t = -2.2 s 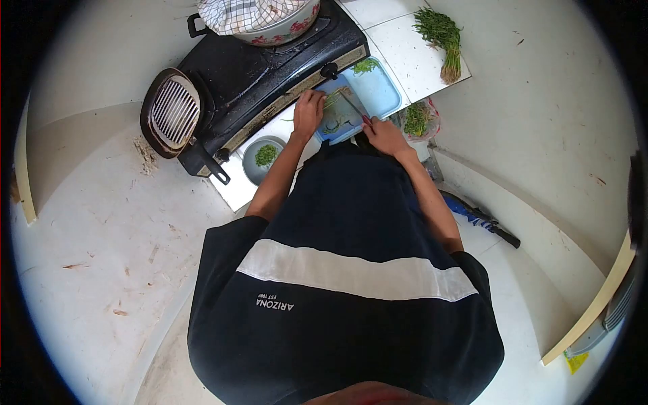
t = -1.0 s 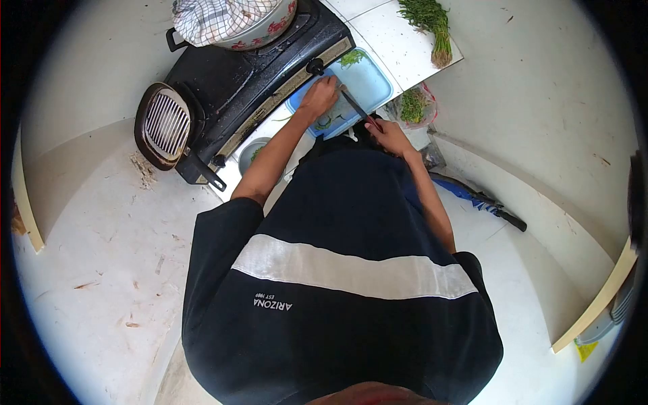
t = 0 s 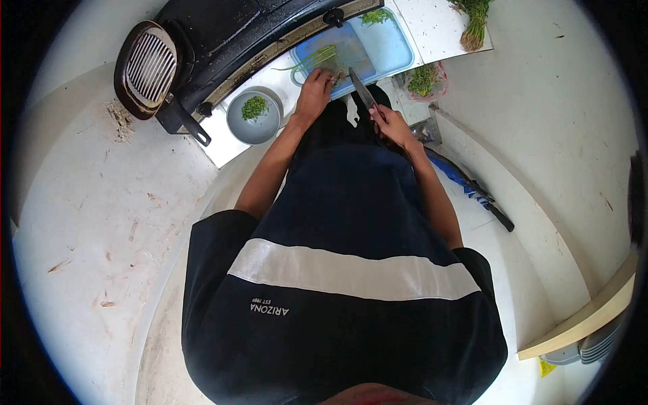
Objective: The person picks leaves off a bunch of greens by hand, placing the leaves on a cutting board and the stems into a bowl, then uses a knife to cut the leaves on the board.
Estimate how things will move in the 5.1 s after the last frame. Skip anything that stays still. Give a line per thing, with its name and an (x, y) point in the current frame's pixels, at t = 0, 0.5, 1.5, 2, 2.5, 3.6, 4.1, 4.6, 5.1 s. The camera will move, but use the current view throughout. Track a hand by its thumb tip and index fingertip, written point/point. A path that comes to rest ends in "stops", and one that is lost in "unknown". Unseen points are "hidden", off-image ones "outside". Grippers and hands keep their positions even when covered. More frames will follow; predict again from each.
knife with dark red handle: (369, 100) (357, 99) (418, 135) (439, 112) (443, 108) (403, 97) (408, 71) (407, 76) (393, 84)
small bunch of green stems: (318, 57) (318, 57) (318, 57) (318, 57) (318, 57) (318, 57) (333, 56) (344, 51) (339, 52)
clump of brownish vegetable trimmings: (335, 77) (336, 70) (414, 111) (437, 90) hidden hidden hidden hidden hidden
left hand: (332, 82)/(332, 77) (337, 76)/(331, 72) (413, 114)/(410, 110) (438, 95)/(436, 90) (424, 94)/(428, 92) (346, 82)/(340, 73) (331, 62)/(331, 54) (334, 53)/(337, 48) (338, 62)/(335, 53)
right hand: (371, 110)/(374, 119) (354, 105)/(359, 115) (416, 140)/(414, 149) (436, 112)/(434, 121) (441, 107)/(443, 111) (405, 108)/(408, 113) (409, 84)/(409, 91) (405, 87)/(406, 90) (394, 94)/(399, 96)

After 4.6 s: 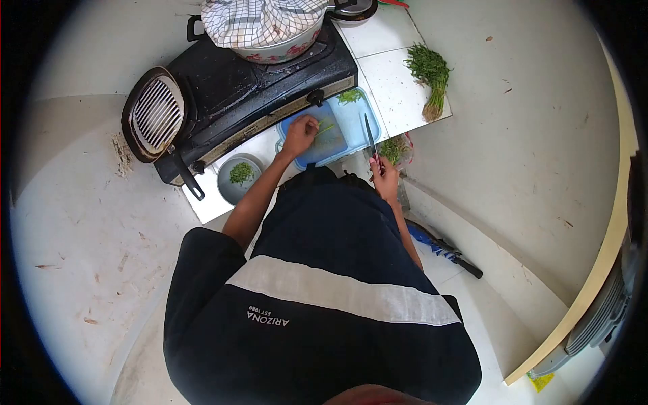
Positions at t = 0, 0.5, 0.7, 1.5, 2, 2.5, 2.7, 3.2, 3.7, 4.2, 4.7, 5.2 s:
knife with dark red handle: (374, 150) (361, 158) (341, 155) (332, 152) (350, 159) (358, 164) (354, 162) (351, 158) (374, 161) (374, 163) (364, 157) (342, 152)
small bunch of green stems: (322, 128) (318, 128) (314, 129) (309, 125) (317, 125) (321, 127) (322, 127) (308, 125) (308, 125) (308, 125) (320, 123) (310, 122)
short cut green stem piece: hidden hidden hidden (327, 128) (327, 128) (327, 128) (327, 128) (333, 130) (361, 128) (362, 133) stops
left hand: (314, 129)/(316, 126) (316, 138)/(314, 130) (312, 142)/(310, 136) (313, 138)/(313, 135) (319, 132)/(318, 129) (311, 125)/(313, 121) (323, 135)/(323, 125) (332, 132)/(335, 128) (358, 131)/(362, 128) (356, 134)/(361, 127) (329, 124)/(331, 116) (305, 130)/(305, 124)
right hand: (371, 160)/(373, 163) (362, 166)/(366, 168) (346, 166)/(353, 165) (334, 161)/(343, 160) (350, 173)/(354, 173) (358, 174)/(360, 176) (354, 172)/(357, 172) (352, 166)/(351, 179) (373, 167)/(369, 179) (373, 171)/(370, 183) (366, 168)/(363, 181) (344, 163)/(349, 170)

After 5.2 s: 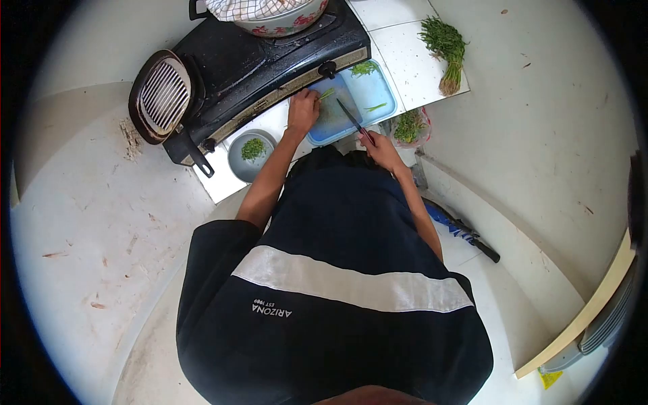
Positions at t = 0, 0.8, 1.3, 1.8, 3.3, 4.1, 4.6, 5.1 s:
knife with dark red handle: (356, 125) (362, 126) (356, 127) (355, 128) (346, 125) (364, 132) (364, 131) (383, 138)
small bunch of green stems: (323, 95) (337, 102) (336, 104) (338, 104) (338, 104) (341, 100) (331, 104) (323, 109)
left hand: (317, 103)/(318, 97) (335, 107)/(334, 100) (330, 108)/(333, 105) (332, 108)/(332, 105) (331, 109)/(332, 105) (338, 100)/(340, 94) (345, 101)/(349, 97) (370, 104)/(371, 99)
right hand: (359, 136)/(364, 143) (365, 140)/(368, 147) (357, 136)/(363, 138) (355, 138)/(364, 139) (346, 133)/(356, 135) (366, 139)/(369, 155) (366, 136)/(369, 152) (385, 142)/(383, 158)

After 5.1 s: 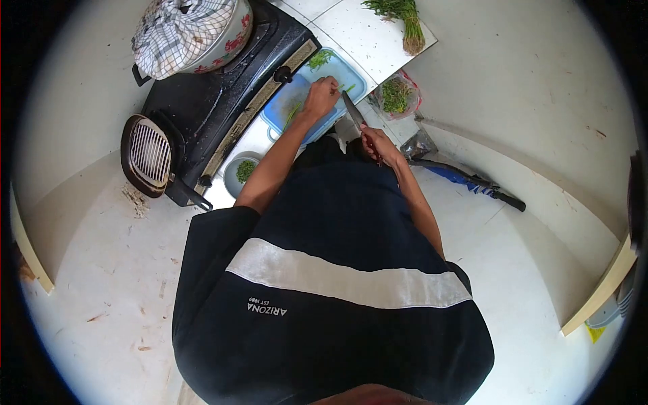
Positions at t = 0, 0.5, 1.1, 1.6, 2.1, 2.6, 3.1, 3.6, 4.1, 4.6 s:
knife with dark red handle: (359, 120) (373, 121) (328, 124) (324, 128) (317, 133) (314, 131) stops
left hand: (336, 92)/(336, 87) (346, 89)/(345, 86) (287, 124)/(283, 117) stops
right hand: (362, 125)/(366, 141) (371, 127)/(379, 144) (328, 135)/(344, 137) (326, 137)/(341, 142) (319, 141)/(333, 142) (316, 139)/(330, 139) (315, 139)/(330, 143) (315, 140)/(331, 143) (309, 136)/(326, 139) (309, 139)/(326, 139)

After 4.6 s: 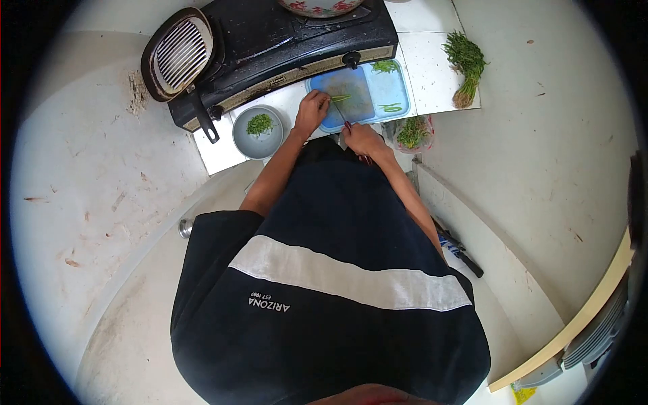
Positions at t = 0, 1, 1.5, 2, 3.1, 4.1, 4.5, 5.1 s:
knife with dark red handle: (345, 122) (360, 126) (393, 132) (410, 140) (372, 118) (412, 137) (412, 132) (405, 120)
small bunch of green stems: (337, 99) (336, 98) (335, 98) hidden (344, 86) (345, 96) (345, 96) (362, 100)
left hand: (328, 102)/(329, 98) (345, 98)/(349, 89) (386, 102)/(391, 99) (379, 87)/(380, 84) (344, 90)/(347, 84) (387, 113)/(391, 109) (392, 105)/(393, 103) (367, 101)/(368, 96)
right hand: (343, 126)/(355, 135) (364, 128)/(364, 147) (396, 136)/(390, 152) (407, 142)/(400, 160) (372, 127)/(383, 142) (410, 143)/(411, 159) (410, 136)/(410, 153) (406, 127)/(410, 144)

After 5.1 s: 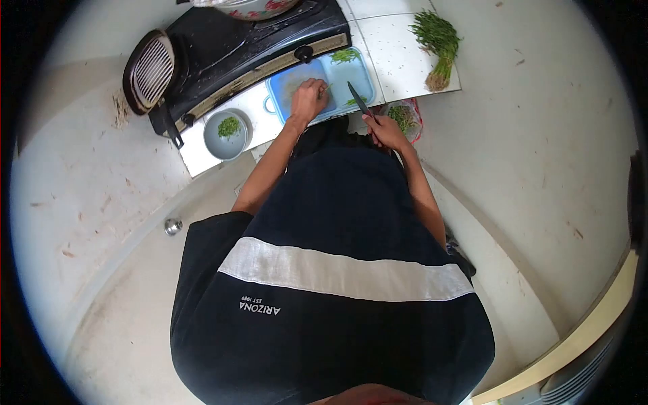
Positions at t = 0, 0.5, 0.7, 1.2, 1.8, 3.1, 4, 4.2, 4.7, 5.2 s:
knife with dark red handle: (363, 108) (335, 111) (331, 114) (331, 112) (337, 111) (330, 102) (323, 104) stops
small bunch of green stems: (319, 93) (307, 87) (302, 91) (303, 87) (305, 82) (291, 93) (297, 86) stops
left hand: (323, 93)/(324, 89) (302, 93)/(303, 86) (289, 94)/(295, 85) (301, 93)/(301, 85) (303, 87)/(303, 83) (267, 110)/(268, 109) (299, 92)/(299, 87) stops
right hand: (364, 115)/(372, 133) (337, 121)/(351, 135) (332, 120)/(345, 134) (332, 119)/(346, 132) (340, 121)/(352, 135) (329, 112)/(338, 121) (325, 115)/(335, 116) (324, 114)/(334, 114) (324, 114)/(338, 115) (319, 112)/(332, 112)

